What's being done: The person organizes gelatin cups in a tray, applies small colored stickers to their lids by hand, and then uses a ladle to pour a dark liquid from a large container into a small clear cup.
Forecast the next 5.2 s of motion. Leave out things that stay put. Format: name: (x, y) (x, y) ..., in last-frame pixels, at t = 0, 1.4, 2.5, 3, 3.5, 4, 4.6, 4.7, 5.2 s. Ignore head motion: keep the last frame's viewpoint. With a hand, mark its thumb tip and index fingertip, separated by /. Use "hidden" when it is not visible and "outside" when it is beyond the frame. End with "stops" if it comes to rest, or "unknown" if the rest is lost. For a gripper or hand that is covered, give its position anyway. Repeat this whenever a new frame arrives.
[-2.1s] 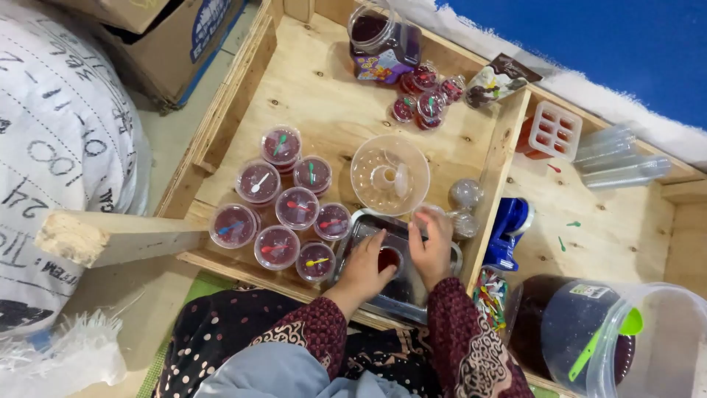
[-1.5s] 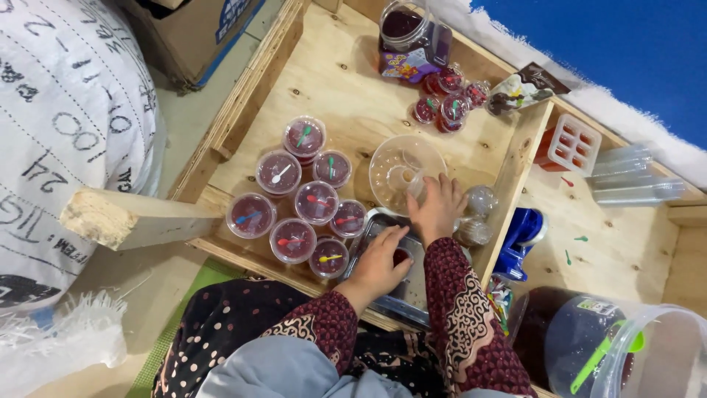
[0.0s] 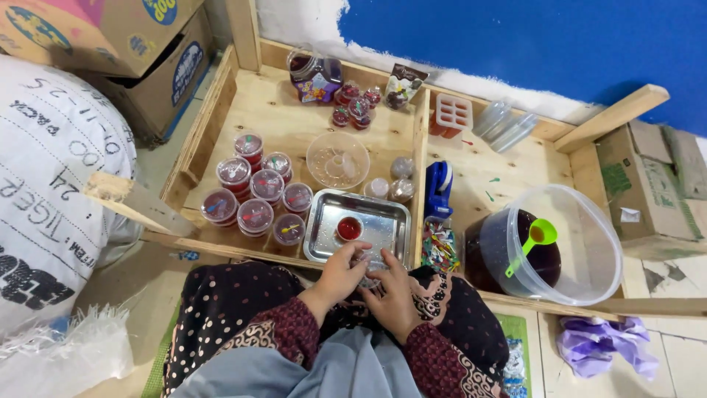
small clear cup of red gelatin: (349, 229) (350, 238) (353, 242) stops
small clear plastic lid: (371, 266) (349, 232) (352, 235) stops
left hand: (366, 264)/(370, 248) (335, 212)/(337, 213) (343, 243)/(346, 224) (344, 246)/(345, 227) (343, 243)/(345, 225) (349, 249)/(346, 227) (349, 255)/(346, 228) (349, 255)/(346, 228) (351, 254)/(339, 226)
right hand: (362, 290)/(368, 276) (348, 255)/(353, 221) (350, 255)/(356, 225) (349, 254)/(353, 224) (356, 253)/(357, 224) (363, 254)/(361, 228) stops

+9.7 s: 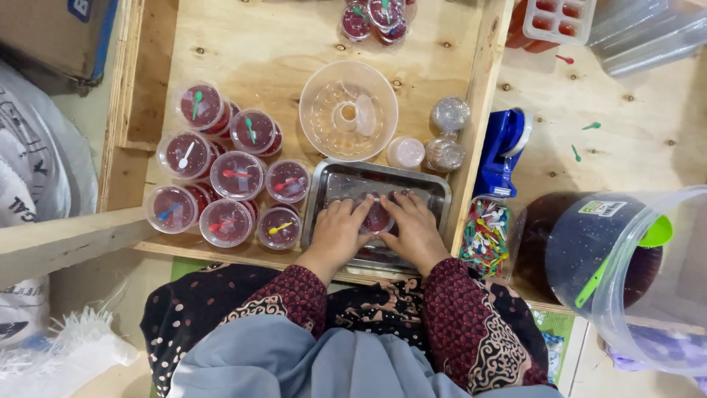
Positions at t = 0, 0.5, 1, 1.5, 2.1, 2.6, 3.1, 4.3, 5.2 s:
small clear cup of red gelatin: (378, 218) (375, 218) (377, 220) (379, 221) (378, 219) (377, 219) (377, 220) (379, 214) (369, 204)
small clear plastic lid: (378, 217) (375, 216) (377, 219) (379, 220) (378, 218) (377, 218) (377, 219) (379, 212) (369, 202)
left hand: (373, 240)/(370, 199) (372, 240)/(371, 201) (360, 233)/(365, 203) (373, 241)/(371, 205) (373, 240)/(373, 205) (373, 240)/(375, 203) (372, 238)/(377, 203) (379, 239)/(384, 223) (434, 275)/(436, 256)
right hand: (382, 238)/(382, 198) (383, 239)/(384, 200) (389, 237)/(396, 214) (386, 243)/(388, 203) (382, 239)/(387, 201) (383, 239)/(387, 202) (389, 239)/(391, 204) (398, 237)/(399, 207) (508, 252)/(508, 235)

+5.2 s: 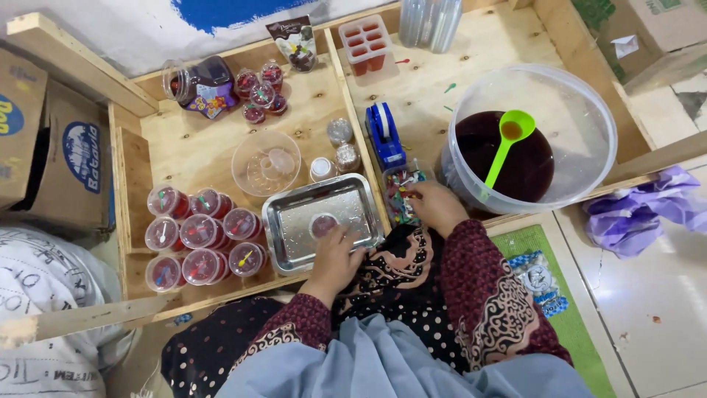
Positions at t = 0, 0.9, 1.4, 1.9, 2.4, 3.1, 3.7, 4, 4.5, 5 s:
tiny white plastic spoon: hidden hidden hidden hidden (290, 237) (284, 240) (292, 239) (310, 231) stops
left hand: (365, 249)/(360, 234) (412, 241)/(413, 229) (383, 258)/(385, 242) (296, 240)/(298, 232) (294, 241)/(299, 239) (284, 241)/(287, 242) (294, 244)/(293, 240) (300, 250)/(297, 240) (305, 254)/(302, 237) (307, 257)/(304, 241)
right hand: (411, 203)/(409, 193) (416, 199)/(415, 202) (404, 203)/(407, 204) (299, 228)/(297, 222) (292, 241)/(286, 237) (289, 245)/(282, 235) (302, 242)/(300, 238) (317, 235)/(319, 234) (313, 234)/(314, 232) (318, 230)/(315, 225)

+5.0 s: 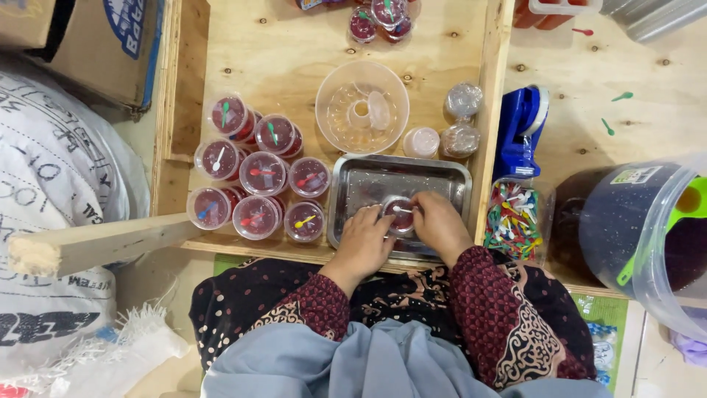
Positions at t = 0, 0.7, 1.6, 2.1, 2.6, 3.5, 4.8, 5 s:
small clear cup of red gelatin: (399, 216) (399, 216) (399, 216) (399, 216) (399, 216) (399, 216) (395, 203) (393, 201)
small clear plastic lid: (399, 214) (399, 214) (399, 214) (399, 214) (399, 214) (399, 214) (395, 201) (392, 199)
piece of clear tape: hidden hidden hidden hidden (533, 149) (531, 167) (413, 201) (408, 200)
left hand: (394, 240)/(394, 217) (392, 237)/(391, 206) (470, 259)/(475, 237) (530, 258)/(530, 237) (523, 254)/(517, 234) (518, 251)/(512, 234) (377, 212)/(384, 199) (382, 209)/(382, 201)
right hand: (415, 212)/(411, 204) (412, 215)/(404, 205) (553, 169)/(556, 161) (530, 150)/(533, 146) (534, 147)/(535, 149) (524, 168)/(521, 171) (418, 208)/(418, 203) (414, 206)/(413, 202)

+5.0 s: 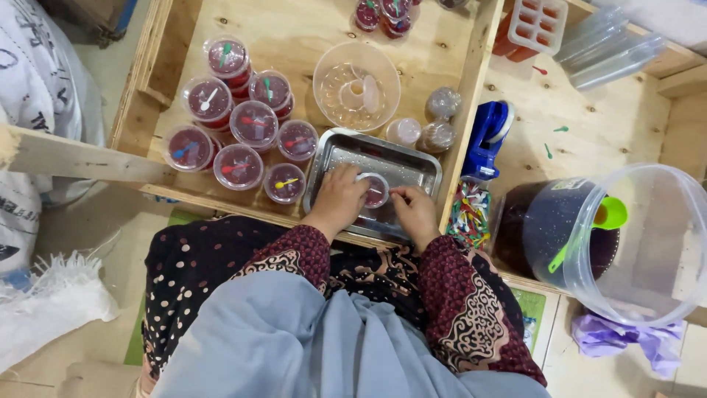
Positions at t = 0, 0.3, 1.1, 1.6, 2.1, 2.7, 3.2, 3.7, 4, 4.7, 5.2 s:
small clear cup of red gelatin: (372, 191) (374, 191) (375, 190) (374, 192) (374, 192) (372, 195) (370, 195) (372, 196) (372, 194) (378, 207) (377, 233)
small clear plastic lid: (372, 189) (374, 189) (374, 188) (374, 190) (374, 190) (372, 193) (370, 193) (372, 194) (372, 192) (377, 203) (375, 229)
tiny white plastic spoon: (374, 191) (374, 191) (375, 188) (374, 189) hidden hidden (372, 192) (372, 195) (370, 193) (378, 201) (378, 227)
left hand: (366, 193)/(367, 186) (368, 195)/(366, 189) (369, 195)/(365, 188) (365, 186)/(366, 181) (369, 190)/(368, 185) (369, 187)/(365, 185) (371, 189)/(365, 179) (370, 190)/(366, 182) (369, 187)/(366, 180) (373, 205)/(366, 190) (373, 242)/(363, 216)
right hand: (393, 198)/(391, 195) (388, 199)/(388, 195) (381, 195)/(382, 188) (379, 194)/(381, 188) (377, 193)/(379, 190) (377, 194)/(380, 190) (377, 195)/(384, 191) (381, 189)/(383, 194) (376, 194)/(383, 194) (393, 206)/(391, 198) (388, 231)/(387, 224)

